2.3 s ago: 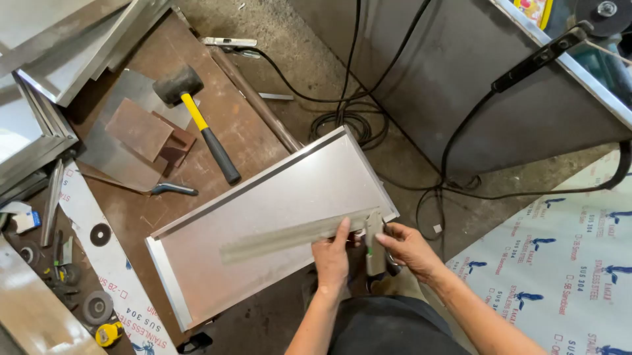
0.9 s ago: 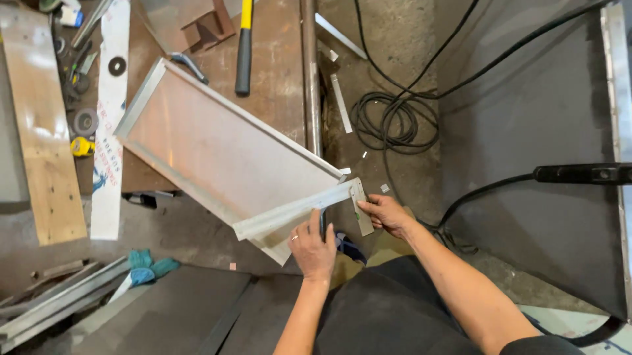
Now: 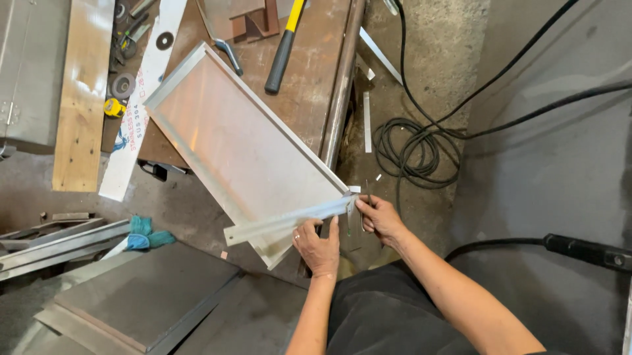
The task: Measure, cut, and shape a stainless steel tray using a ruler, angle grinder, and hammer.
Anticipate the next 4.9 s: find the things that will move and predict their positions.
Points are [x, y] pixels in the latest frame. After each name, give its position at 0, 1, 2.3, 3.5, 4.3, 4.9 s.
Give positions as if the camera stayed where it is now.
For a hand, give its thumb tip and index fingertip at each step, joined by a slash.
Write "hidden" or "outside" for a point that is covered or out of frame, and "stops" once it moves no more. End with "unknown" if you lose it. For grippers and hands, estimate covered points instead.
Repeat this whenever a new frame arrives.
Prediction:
metal try square ruler: [294, 219] [288, 207] [281, 198] [287, 194] [293, 197] [293, 202]
thin metal scriber with loop end: [366, 202] [365, 203] [355, 185] [360, 176] [363, 191] [364, 192]
left hand: [336, 220]/[319, 221] [341, 222]/[326, 214] [339, 197]/[320, 195] [336, 192]/[317, 190] [340, 199]/[322, 197] [346, 191]/[320, 194]
right hand: [359, 201]/[354, 200] [355, 198]/[352, 195] [347, 188]/[345, 188] [352, 177]/[350, 176] [353, 181]/[352, 179] [355, 183]/[352, 180]

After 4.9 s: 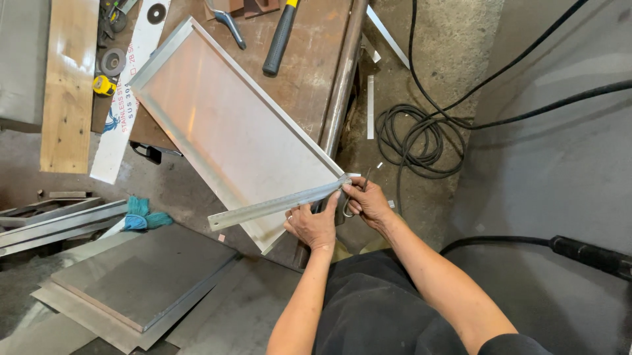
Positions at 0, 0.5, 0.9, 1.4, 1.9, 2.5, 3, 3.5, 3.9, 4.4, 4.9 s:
metal try square ruler: [281, 204] [279, 199] [281, 202] [282, 205] [281, 196] [281, 198] [281, 196] [281, 196] [280, 198] [280, 196] [294, 181]
thin metal scriber with loop end: [355, 195] [356, 196] [357, 196] [358, 195] [356, 195] [357, 196] [357, 196] [361, 180] [348, 178] [369, 177] [362, 209]
right hand: [347, 186]/[344, 183] [346, 188]/[343, 185] [348, 188]/[345, 185] [348, 188]/[345, 184] [348, 185]/[345, 182] [350, 186]/[346, 183] [348, 187]/[345, 185] [363, 184]/[363, 181] [348, 180]/[352, 178] [364, 180]/[371, 178] [348, 206]/[352, 214]

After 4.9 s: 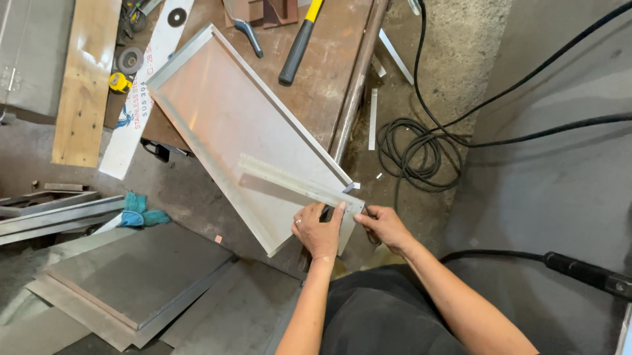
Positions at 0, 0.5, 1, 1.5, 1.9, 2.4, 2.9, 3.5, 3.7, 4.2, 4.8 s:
stainless steel tray: [249, 141] [249, 141] [249, 141] [249, 141] [249, 141] [249, 141] [230, 166] [233, 154] [219, 166] stops
metal try square ruler: [304, 187] [317, 152] [315, 145] [306, 154] [290, 218] [300, 225] [287, 246] [259, 246] [247, 201] [244, 219] [263, 220]
thin metal scriber with loop end: [369, 219] [355, 220] [340, 222] [323, 265] [309, 301] [299, 292] [276, 289] [255, 292] [253, 281] [244, 284] [242, 287]
left hand: [343, 207]/[326, 204] [333, 210]/[318, 189] [311, 207]/[300, 178] [316, 204]/[314, 195] [325, 257]/[328, 256] [258, 219]/[260, 218] [302, 253]/[297, 237] [278, 255]/[272, 240] [262, 285]/[244, 267] [245, 262]/[240, 257] [251, 273]/[249, 270]
right hand: [356, 215]/[359, 223] [330, 230]/[329, 223] [324, 222]/[325, 220] [325, 235]/[328, 231] [354, 271]/[325, 271] [322, 279]/[322, 277] [294, 273]/[293, 272] [264, 280]/[262, 280] [259, 272]/[255, 275] [247, 272]/[245, 271] [249, 278]/[248, 274]

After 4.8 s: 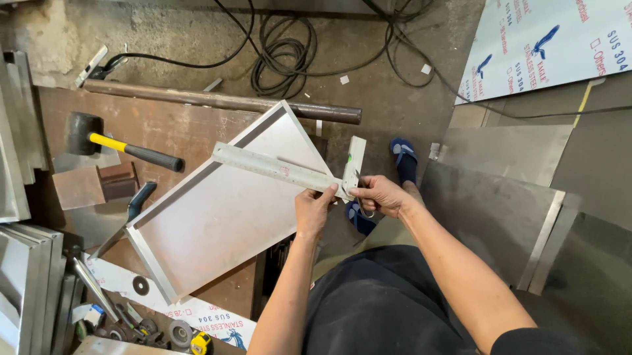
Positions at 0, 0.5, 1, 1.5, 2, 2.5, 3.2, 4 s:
right hand: [352, 191]/[351, 192] [350, 195]/[348, 195] [348, 198]/[348, 197] [348, 199]/[349, 198] [348, 199]/[348, 198] [351, 199]/[352, 198] [357, 206]/[359, 203] [359, 214]/[361, 209]

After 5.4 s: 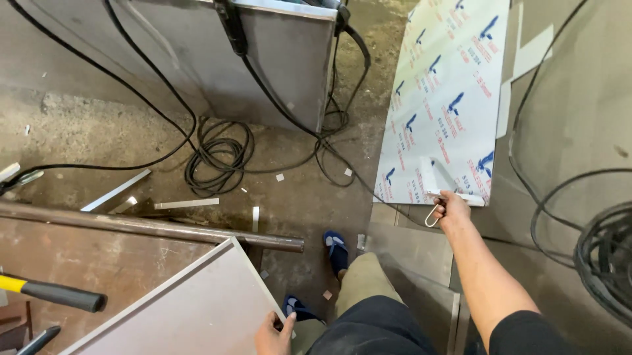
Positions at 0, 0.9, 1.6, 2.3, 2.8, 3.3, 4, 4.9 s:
stainless steel tray: [188, 320] [175, 346] [153, 348] [153, 348] [153, 348] [218, 305] [184, 336] [129, 307]
metal try square ruler: [449, 196] [272, 300] outside outside outside stops
thin metal scriber with loop end: [433, 214] [332, 325] hidden hidden hidden hidden hidden hidden
rubber mallet with yellow and black handle: [15, 285] [15, 285] [15, 285] [15, 285] [15, 285] [15, 285] outside [9, 236]
rusty steel I-beam block: [10, 325] [10, 325] [10, 325] [10, 325] [10, 325] outside [3, 274] [3, 274]
left hand: [294, 315]/[281, 325] [263, 333]/[272, 316] outside outside [111, 352]/outside [71, 263]/[53, 256] [115, 287]/[117, 270] [227, 328]/[212, 320]
right hand: [443, 191]/[442, 194] [314, 312]/[311, 301] [206, 347]/[226, 330] [391, 192]/[391, 198] [350, 244]/[357, 248] [364, 235]/[371, 235] [348, 258]/[365, 258] [235, 213]/[259, 206]

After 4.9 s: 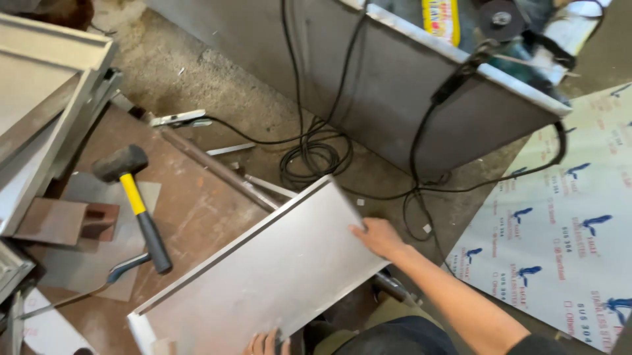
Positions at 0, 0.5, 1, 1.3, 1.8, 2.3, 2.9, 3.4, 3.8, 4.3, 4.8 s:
stainless steel tray: [262, 281] [300, 271] [346, 267] [373, 254] [370, 281] [376, 312] [376, 312] [298, 275] [284, 314] [246, 353] [250, 351]
teal angle grinder: [518, 54] [518, 54] [518, 54] [536, 36] [562, 38] [519, 89] [452, 168] [446, 119] [424, 130] [396, 168] [400, 179]
left hand: [286, 339]/[274, 326] [299, 335]/[293, 325] [396, 276]/[387, 270] [414, 254]/[406, 249] [412, 266]/[404, 263] [609, 209]/[556, 180] [463, 179]/[457, 177] [361, 233]/[359, 227] [352, 320]/[348, 318] outside outside

